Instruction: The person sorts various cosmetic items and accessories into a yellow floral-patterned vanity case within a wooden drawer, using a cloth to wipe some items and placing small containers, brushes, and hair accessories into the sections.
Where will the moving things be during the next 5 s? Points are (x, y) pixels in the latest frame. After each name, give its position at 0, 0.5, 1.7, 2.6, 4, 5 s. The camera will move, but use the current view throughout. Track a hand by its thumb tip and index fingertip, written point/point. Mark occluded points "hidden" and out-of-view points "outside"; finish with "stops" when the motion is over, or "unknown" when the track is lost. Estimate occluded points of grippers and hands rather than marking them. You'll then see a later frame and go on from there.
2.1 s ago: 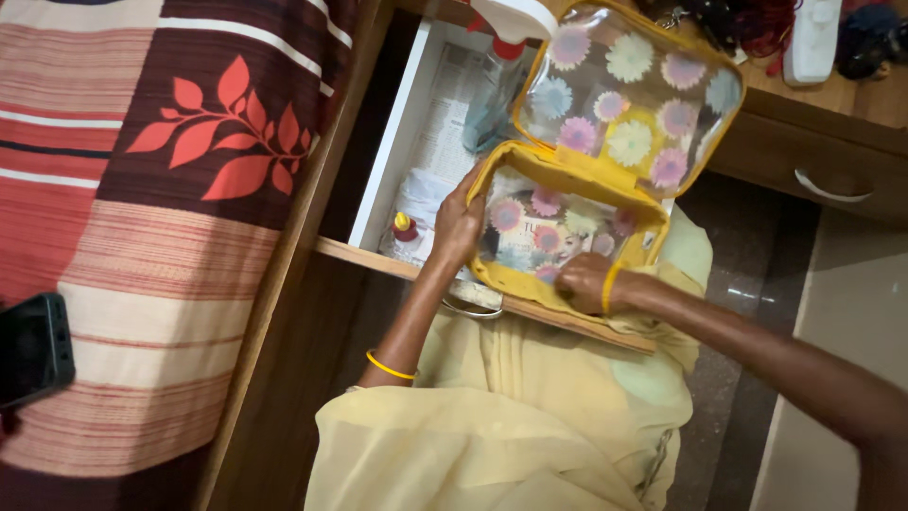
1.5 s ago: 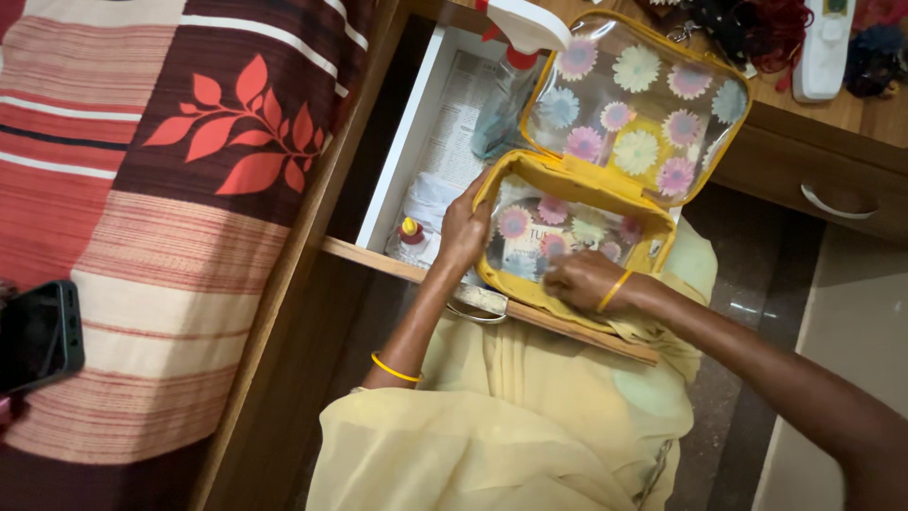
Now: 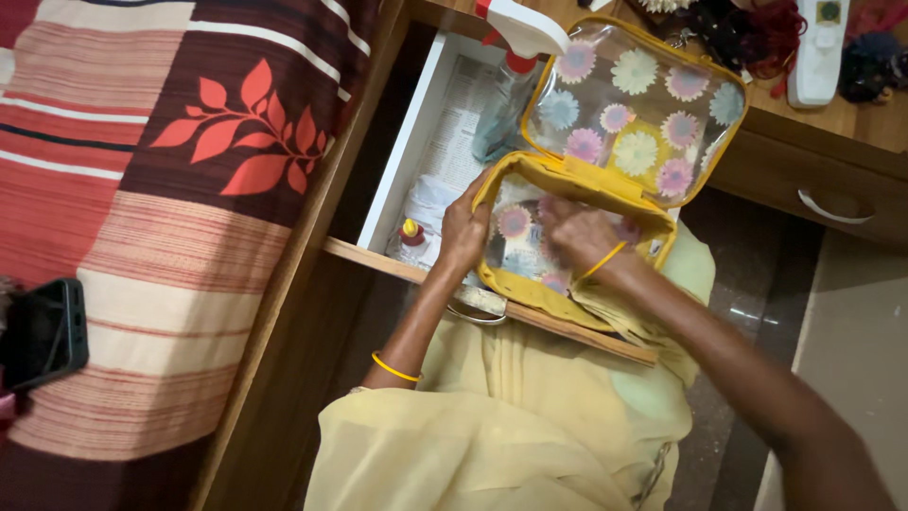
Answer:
yellow floral vanity case: (602, 182) (608, 183) (601, 181) (605, 187) (625, 192) (613, 189)
pale yellow wiping cloth: (621, 309) (618, 312) (637, 328) (601, 285) (596, 349) (621, 307)
left hand: (486, 196)/(491, 160) (481, 205)/(490, 172) (479, 204)/(486, 174) (494, 197)/(480, 167) (525, 311)/(538, 298) (606, 222)/(581, 198)
right hand: (560, 238)/(554, 224) (604, 279)/(601, 274) (590, 301)/(583, 295) (610, 242)/(608, 234) (680, 349)/(654, 358) (645, 232)/(652, 223)

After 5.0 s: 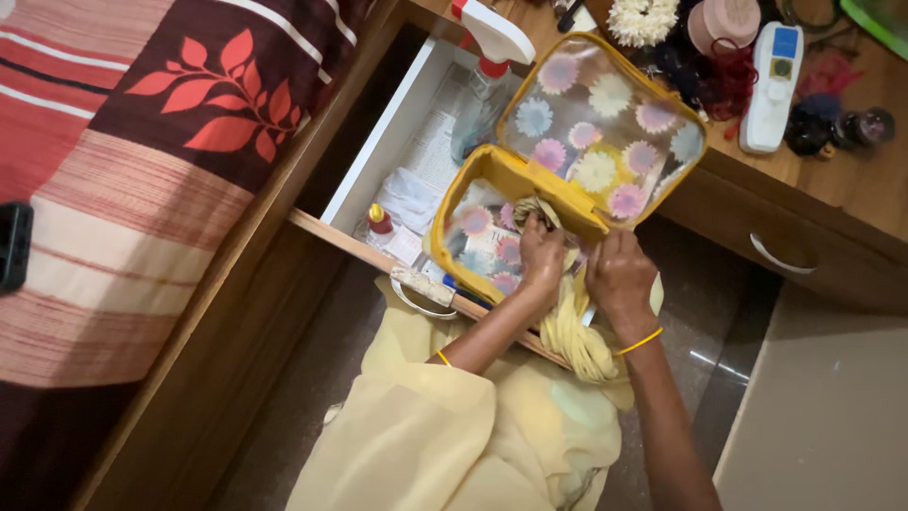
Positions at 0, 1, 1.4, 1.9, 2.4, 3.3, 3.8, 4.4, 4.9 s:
yellow floral vanity case: (562, 190) (576, 182) (583, 178) (586, 179) (589, 178) (590, 182) (594, 180) (575, 177) (580, 175)
pale yellow wiping cloth: (570, 315) (575, 331) (575, 341) (578, 337) (577, 343) (579, 345) (564, 332) (578, 336) (570, 323)
left hand: (565, 230)/(547, 205) (591, 261)/(584, 248) (557, 300)/(547, 293) (588, 276)/(586, 269) (542, 312)/(544, 306) (548, 302)/(550, 300) (523, 293)/(515, 286) (560, 298)/(559, 295) (525, 279)/(522, 268)
right hand: (599, 243)/(607, 235) (610, 243)/(612, 235) (620, 237)/(618, 231) (619, 239)/(622, 235) (624, 241)/(626, 236) (622, 243)/(625, 238) (616, 247)/(621, 240) (614, 240)/(617, 214) (613, 248)/(617, 222)

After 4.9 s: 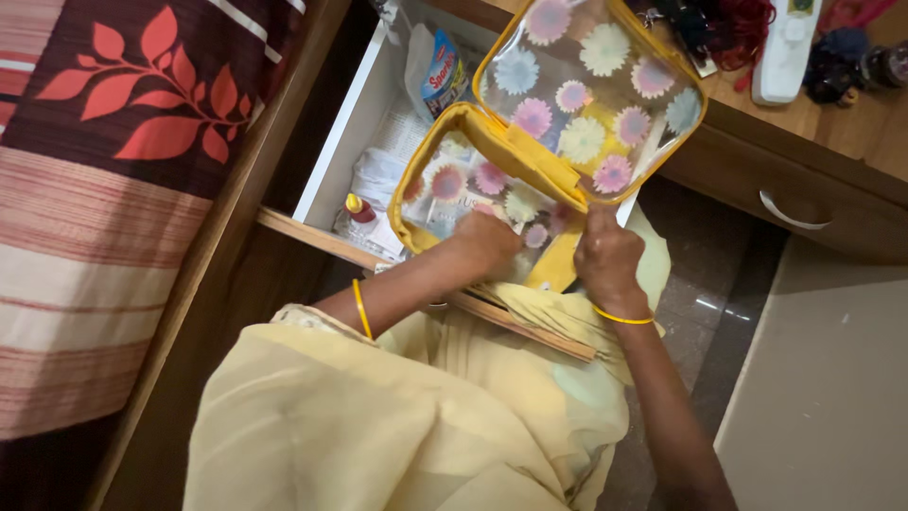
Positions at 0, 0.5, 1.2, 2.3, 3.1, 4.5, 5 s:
yellow floral vanity case: (543, 159) (534, 158) (530, 157) (524, 158) (528, 161) (541, 163) (536, 165)
pale yellow wiping cloth: (553, 309) (553, 311) (542, 305) (538, 303) (555, 307) (546, 275) (553, 262)
left hand: (503, 268)/(500, 257) (518, 268)/(523, 263) (489, 254)/(491, 245) (483, 260)/(481, 251) (538, 244)/(538, 237) (440, 204)/(412, 161) (430, 196)/(421, 161)
right hand: (591, 229)/(593, 202) (595, 219)/(596, 196) (588, 214)/(593, 190) (577, 214)/(585, 199) (584, 212)/(594, 201) (499, 233)/(504, 226) (461, 262)/(450, 251)

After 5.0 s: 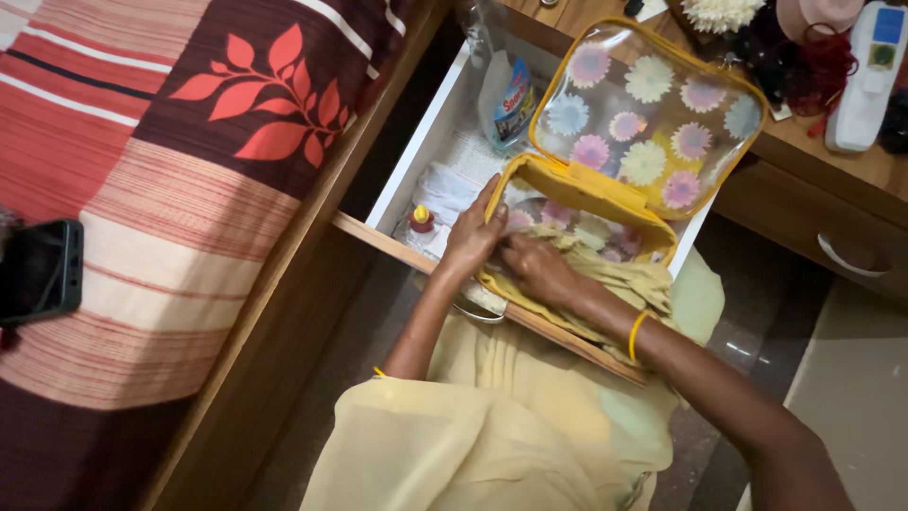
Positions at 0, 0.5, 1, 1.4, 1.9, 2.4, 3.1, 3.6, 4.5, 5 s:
pale yellow wiping cloth: (613, 281) (620, 276) (608, 300) (629, 284) (633, 279) (625, 278) (620, 278) (621, 281) (583, 270) (624, 279)
right hand: (518, 273)/(508, 262) (518, 209)/(514, 202) (559, 248)/(558, 225) (552, 237)/(544, 219) (517, 208)/(526, 209) (513, 212)/(514, 212) (511, 212)/(507, 208) (512, 234)/(507, 227) (589, 225)/(577, 218) (505, 224)/(507, 221)

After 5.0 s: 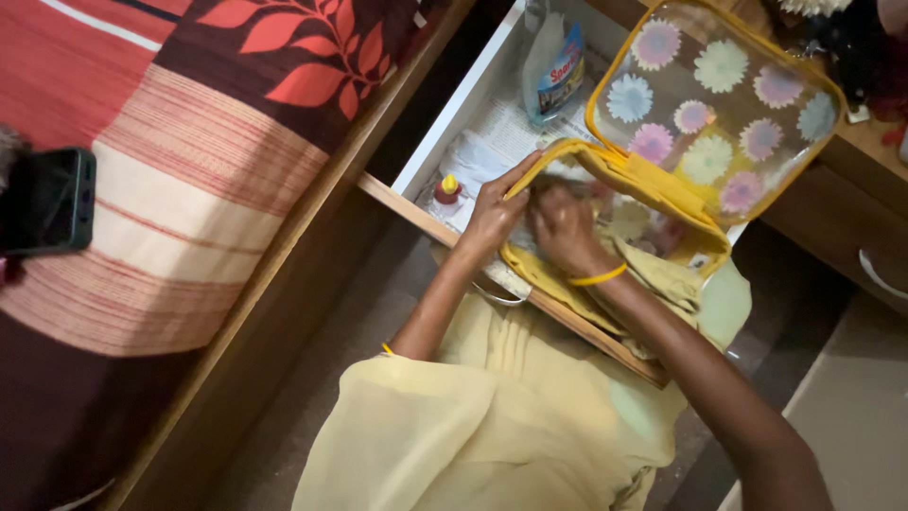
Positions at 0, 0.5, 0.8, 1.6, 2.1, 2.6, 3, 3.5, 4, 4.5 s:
pale yellow wiping cloth: (655, 284) (650, 284) (654, 280) (660, 296) (659, 301) (656, 301) (669, 341) (662, 306) (663, 334) (654, 344)
right hand: (535, 211)/(538, 208) (518, 243)/(511, 233) (530, 253)/(515, 240) (536, 256)/(524, 247) (519, 249)/(515, 245) (515, 251)/(514, 247) (576, 282)/(571, 274) (560, 279)/(559, 273) (644, 261)/(647, 258) (617, 274)/(618, 272)

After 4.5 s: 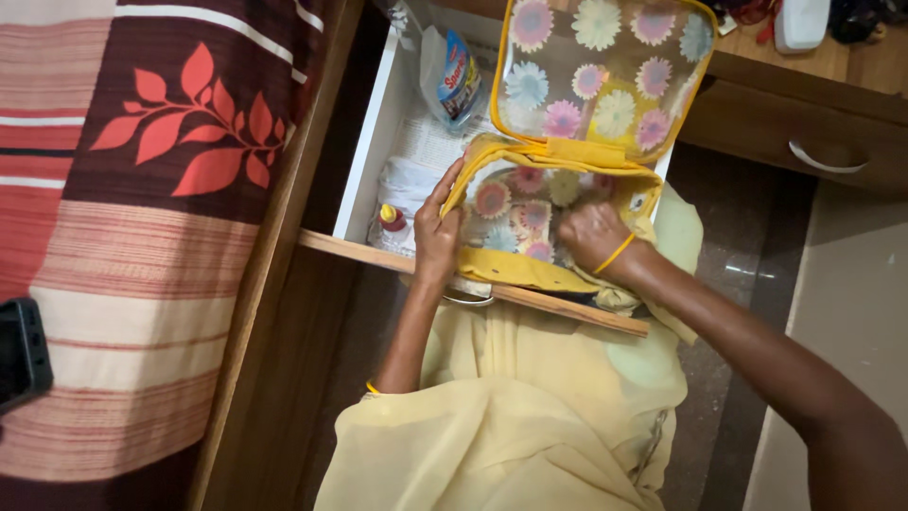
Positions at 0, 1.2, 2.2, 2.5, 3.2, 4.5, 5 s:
yellow floral vanity case: (582, 150) (574, 152) (570, 146) (567, 153) (567, 156) (563, 151) (571, 147)
pale yellow wiping cloth: (630, 295) (615, 288) (655, 285) (596, 265) (640, 272) (616, 270) (627, 271)
left hand: (455, 213)/(458, 161) (455, 204)/(454, 161) (447, 213)/(449, 165) (455, 206)/(448, 155) (458, 197)/(453, 162) (451, 187)/(450, 155) (460, 193)/(450, 154)
right hand: (575, 241)/(575, 239) (553, 259)/(549, 255) (551, 262)/(555, 260) (505, 206)/(502, 205) (481, 193)/(477, 183) (465, 220)/(461, 203) (480, 252)/(467, 252)

